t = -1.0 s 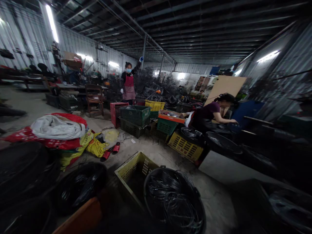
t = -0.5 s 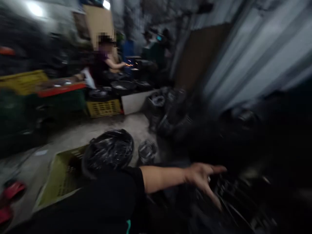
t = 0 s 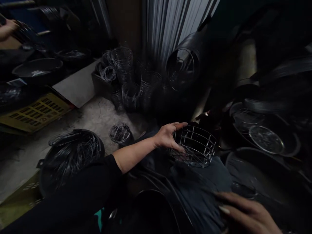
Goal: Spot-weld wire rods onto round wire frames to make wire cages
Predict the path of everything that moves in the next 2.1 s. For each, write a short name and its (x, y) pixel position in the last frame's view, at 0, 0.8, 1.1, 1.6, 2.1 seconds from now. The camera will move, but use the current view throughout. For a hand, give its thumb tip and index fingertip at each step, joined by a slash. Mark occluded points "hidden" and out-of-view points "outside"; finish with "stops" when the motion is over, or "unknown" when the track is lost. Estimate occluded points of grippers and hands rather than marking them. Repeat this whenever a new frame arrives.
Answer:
round wire cage: (194, 146) (197, 137) (198, 134) (202, 126) (201, 123)
left hand: (187, 155)/(187, 125) (189, 144)/(191, 118) (190, 142)/(190, 115) (192, 133)/(192, 108) (194, 130)/(192, 106)
right hand: (219, 205)/(213, 198) (199, 144)/(194, 139) (198, 144)/(195, 138) (202, 132)/(199, 128) (202, 129)/(199, 125)

